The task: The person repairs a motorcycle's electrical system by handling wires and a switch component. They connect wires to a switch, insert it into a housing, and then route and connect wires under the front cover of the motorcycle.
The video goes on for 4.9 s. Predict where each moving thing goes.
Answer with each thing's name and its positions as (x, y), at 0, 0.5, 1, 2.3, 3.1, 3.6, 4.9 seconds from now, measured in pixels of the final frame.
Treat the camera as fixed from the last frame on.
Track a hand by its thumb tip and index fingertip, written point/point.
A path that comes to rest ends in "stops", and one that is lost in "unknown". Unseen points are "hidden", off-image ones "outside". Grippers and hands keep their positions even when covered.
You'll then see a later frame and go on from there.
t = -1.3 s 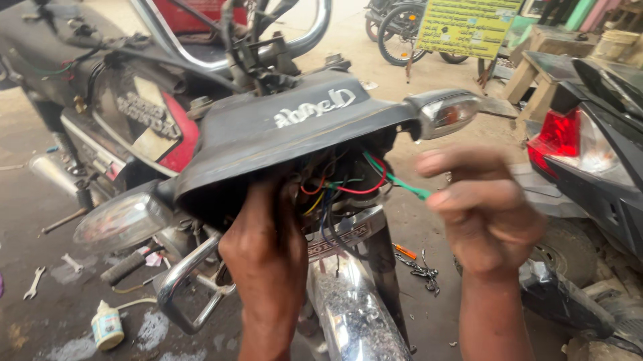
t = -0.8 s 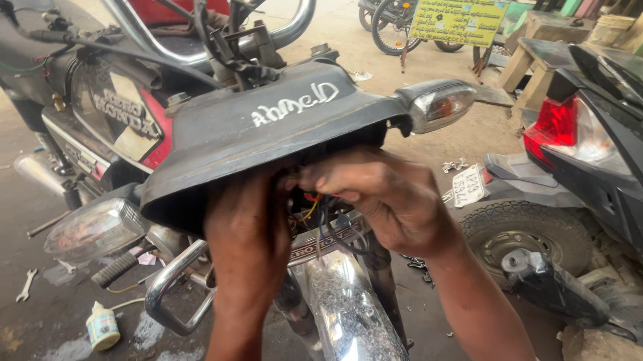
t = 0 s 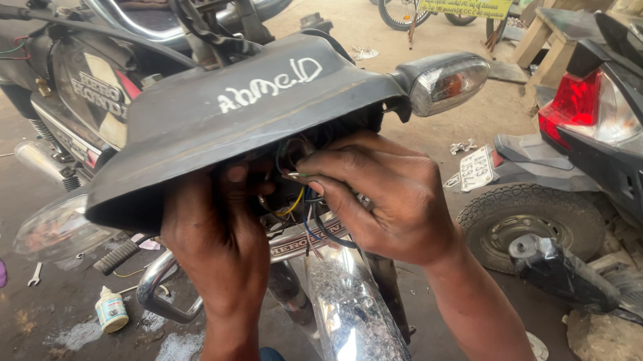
green wire with bullet terminal: (297, 175) (294, 174) (292, 174) (284, 167) (306, 182) (304, 190) (325, 181)
left hand: (232, 166)/(236, 149) (255, 185)/(255, 161) (265, 178)/(265, 146) (267, 170)/(265, 160) (251, 187)/(250, 166) (253, 184)/(257, 165) (247, 184)/(244, 164)
right hand: (316, 177)/(310, 163) (305, 177)/(307, 163) (307, 176)/(304, 165) (290, 159)/(284, 149) (464, 209)/(458, 189) (400, 195)/(404, 171) (373, 200)/(373, 183)

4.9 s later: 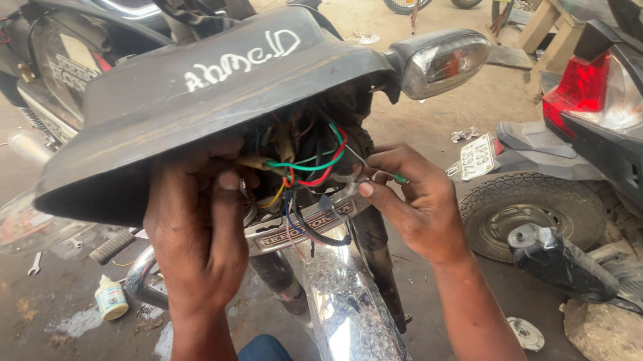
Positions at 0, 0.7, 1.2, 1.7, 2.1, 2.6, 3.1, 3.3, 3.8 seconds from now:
black wire with clear-sleeved connector: (357, 178) (342, 188) (327, 197) (332, 200) (328, 204) (325, 206) stops
black switch cable with blue leads: (306, 228) (321, 232) (292, 228) stops
left hand: (229, 171)/(224, 150) (283, 234)/(310, 208) (279, 241)/(265, 231) (280, 234)/(267, 221) (282, 234)/(270, 223) (288, 233)/(259, 221) (282, 228)/(272, 219) (279, 227)/(267, 223) (281, 223)/(275, 220)
right hand: (365, 188)/(366, 170) (443, 208)/(421, 152) (335, 203)/(336, 181) (345, 201)/(350, 188) (340, 203)/(350, 198) (337, 208)/(345, 199) (331, 209)/(334, 184) (331, 209)/(330, 197) (332, 214)/(332, 201)

